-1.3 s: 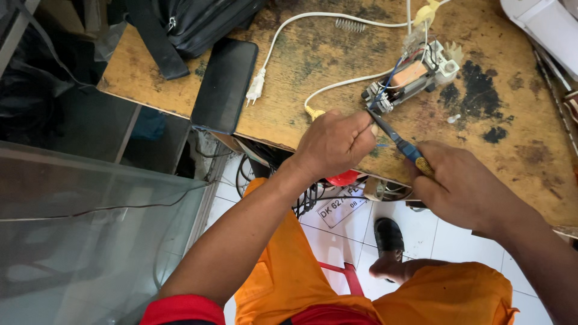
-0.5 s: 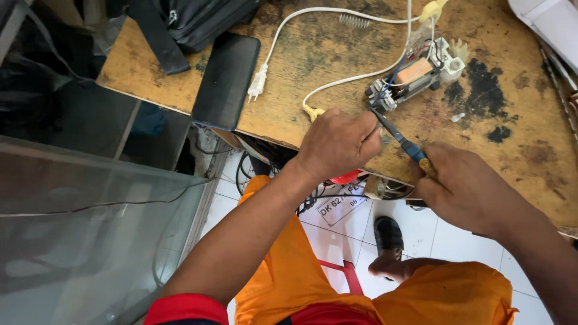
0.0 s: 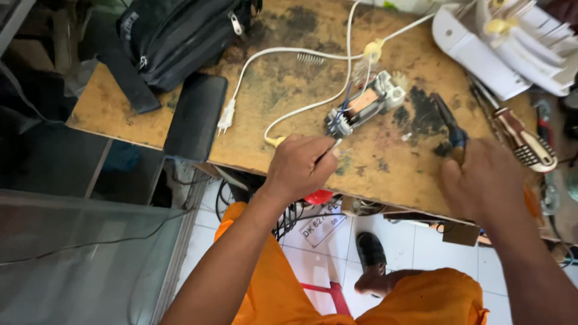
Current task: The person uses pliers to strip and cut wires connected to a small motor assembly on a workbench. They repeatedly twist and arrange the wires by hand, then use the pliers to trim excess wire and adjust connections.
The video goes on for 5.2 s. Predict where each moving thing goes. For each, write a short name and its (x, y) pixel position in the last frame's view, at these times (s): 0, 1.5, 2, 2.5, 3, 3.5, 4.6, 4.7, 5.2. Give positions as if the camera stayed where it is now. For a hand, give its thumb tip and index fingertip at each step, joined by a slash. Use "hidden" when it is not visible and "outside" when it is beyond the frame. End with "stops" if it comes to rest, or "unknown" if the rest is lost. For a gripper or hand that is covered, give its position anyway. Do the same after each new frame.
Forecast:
blue wire with white end cap: (335, 122) (334, 149) (331, 143) (331, 132) (337, 136) (341, 141) (347, 139) (353, 138) (354, 147)
white power cord with plug: (321, 104) (320, 102) (320, 102) (339, 99) (344, 104) (338, 108) stops
left hand: (325, 153)/(316, 161) (338, 159)/(336, 156) (332, 152)/(329, 152) (320, 130)/(320, 130) (321, 137)/(323, 131) (332, 144)/(330, 131) (342, 150)/(339, 144) (349, 150)/(346, 145) (346, 155)/(352, 146)
right hand: (453, 158)/(467, 165) (353, 162)/(355, 157) (358, 150)/(356, 150) (369, 141)/(363, 145) (397, 132)/(392, 130) (370, 148)/(369, 136) (363, 154)/(365, 145) (360, 152)/(361, 139) (364, 147)/(365, 138)

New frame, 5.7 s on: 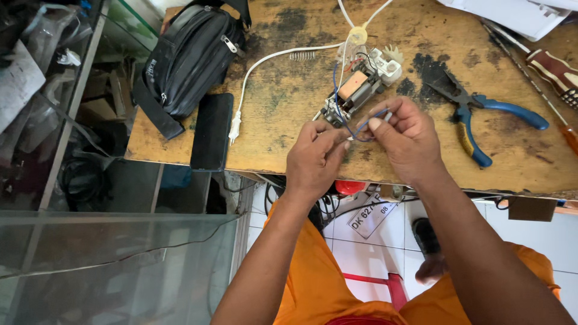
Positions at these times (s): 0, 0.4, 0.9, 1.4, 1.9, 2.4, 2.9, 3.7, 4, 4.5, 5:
blue wire with white end cap: (349, 129) (346, 132) (344, 130) (343, 126) (336, 134) (323, 125) (323, 125) (323, 125) (323, 125) (318, 127) (310, 123)
white power cord with plug: (322, 110) (320, 113) (323, 113) (324, 107) (325, 104) (322, 101) (317, 97) (325, 85) (327, 83) (332, 85) (323, 87)
left hand: (345, 143)/(347, 134) (343, 138)/(344, 133) (338, 136)/(339, 132) (355, 140)/(351, 127) (329, 123)/(328, 116) (316, 150)/(309, 141) (316, 144)/(315, 138) (313, 103)/(318, 101) (312, 105)/(315, 106) (307, 106)/(310, 105) (321, 115)/(320, 106)
right hand: (369, 121)/(371, 112) (358, 134)/(362, 112) (364, 127)/(372, 95) (367, 121)/(370, 110) (366, 125)/(369, 120) (357, 128)/(351, 123) (339, 104)/(333, 101) (337, 119)/(336, 114) (316, 135)/(311, 120) (330, 130)/(322, 121) (325, 124)/(323, 110)

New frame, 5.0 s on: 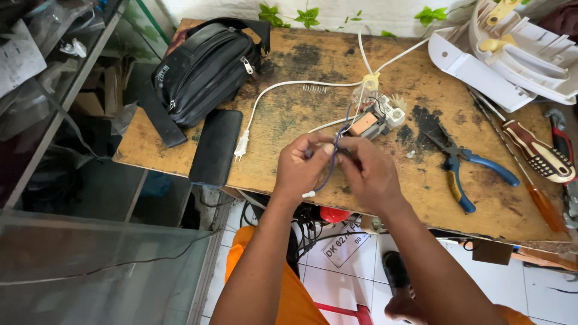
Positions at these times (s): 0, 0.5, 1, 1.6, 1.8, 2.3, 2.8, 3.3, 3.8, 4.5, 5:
blue wire with white end cap: (334, 155) (329, 159) (327, 150) (330, 139) stops
white power cord with plug: (338, 122) (337, 121) (336, 120) (332, 120) (331, 120) (330, 123) (329, 121) (327, 122) (326, 123) (324, 123) (319, 125)
left hand: (333, 147)/(333, 138) (332, 150)/(328, 133) (325, 146)/(322, 140) (346, 156)/(347, 149) (346, 156)/(346, 149) (347, 158)/(348, 147) (347, 158)/(351, 145) (351, 166)/(347, 135) (352, 170)/(343, 128) (343, 158)/(347, 151) (346, 156)/(346, 151)
right hand: (339, 156)/(338, 144) (341, 151)/(339, 145) (357, 146)/(358, 143) (354, 148)/(355, 143) (351, 150)/(353, 145) (357, 150)/(354, 146) (354, 152)/(355, 149) (350, 152)/(352, 144) (347, 151)/(348, 149) (359, 149)/(359, 147) (352, 151)/(350, 150)

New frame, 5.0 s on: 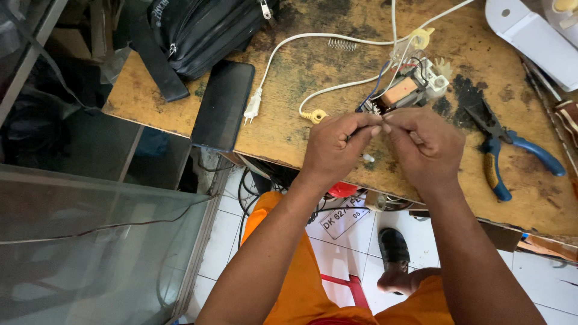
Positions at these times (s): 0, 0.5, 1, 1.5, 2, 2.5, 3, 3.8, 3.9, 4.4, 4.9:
right hand: (386, 119)/(383, 117) (389, 124)/(384, 130) (394, 119)/(389, 127) (391, 122)/(390, 123) (390, 123)/(396, 122) (399, 120)/(399, 126) (388, 124)/(389, 121) (387, 127)/(390, 120) (388, 126)/(391, 120) (383, 129)/(388, 119) (378, 123)/(381, 118)

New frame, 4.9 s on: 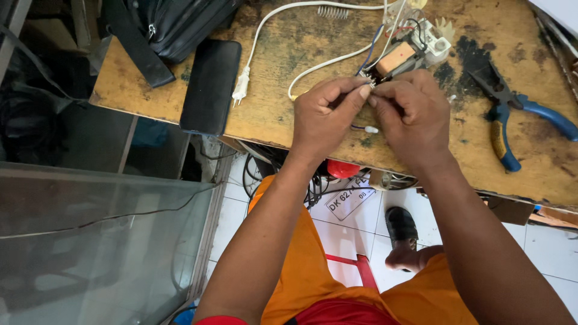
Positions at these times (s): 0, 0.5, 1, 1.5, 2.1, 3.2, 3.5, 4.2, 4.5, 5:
left hand: (369, 88)/(366, 83) (372, 92)/(369, 84) (362, 87)/(363, 79) (374, 92)/(375, 82) (367, 94)/(372, 88) (371, 98)/(377, 86) (371, 96)/(376, 89) (368, 96)/(375, 92) stops
right hand: (372, 96)/(375, 89) (374, 85)/(376, 77) (367, 93)/(368, 84) (376, 94)/(380, 91) (381, 91)/(380, 95) (380, 94)/(382, 92) (382, 95)/(381, 93) (393, 95)/(394, 91) (391, 92)/(385, 92) (382, 93)/(387, 96)

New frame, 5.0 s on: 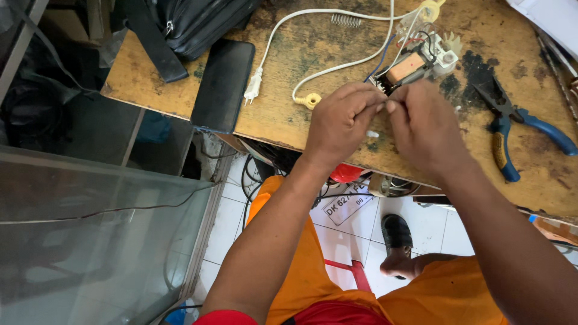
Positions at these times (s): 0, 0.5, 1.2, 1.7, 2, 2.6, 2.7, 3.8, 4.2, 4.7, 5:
blue-handled long-nose pliers: (509, 118) (509, 118) (509, 118) (509, 118) (509, 118) (509, 118) (509, 118) (509, 118) (512, 121) (513, 129) (522, 137)
blue wire with white end cap: (371, 75) (371, 75) (371, 75) (371, 75) (371, 75) (371, 75) (371, 75) (371, 75) (354, 102) (356, 100) (360, 105)
small translucent wire cap: (458, 107) hidden hidden (452, 111) (416, 105) (396, 119) (396, 119) (400, 113) stops
left hand: (380, 100)/(384, 100) (381, 104)/(387, 101) (381, 105)/(386, 102) (378, 107)/(386, 102) (377, 105)/(385, 102) (381, 105)/(385, 104) (379, 104)/(383, 104) (359, 106)/(370, 92) (364, 141)/(367, 129) (367, 138)/(362, 137) (372, 134)/(367, 136)
right hand: (392, 100)/(396, 103) (391, 109)/(392, 100) (415, 99)/(412, 105) (453, 115)/(449, 107) (421, 107)/(419, 101) (392, 118)/(395, 107) (394, 117)/(398, 103) (459, 130)/(456, 120) (478, 138)/(519, 142) (511, 150)/(536, 154) (508, 154)/(525, 183)

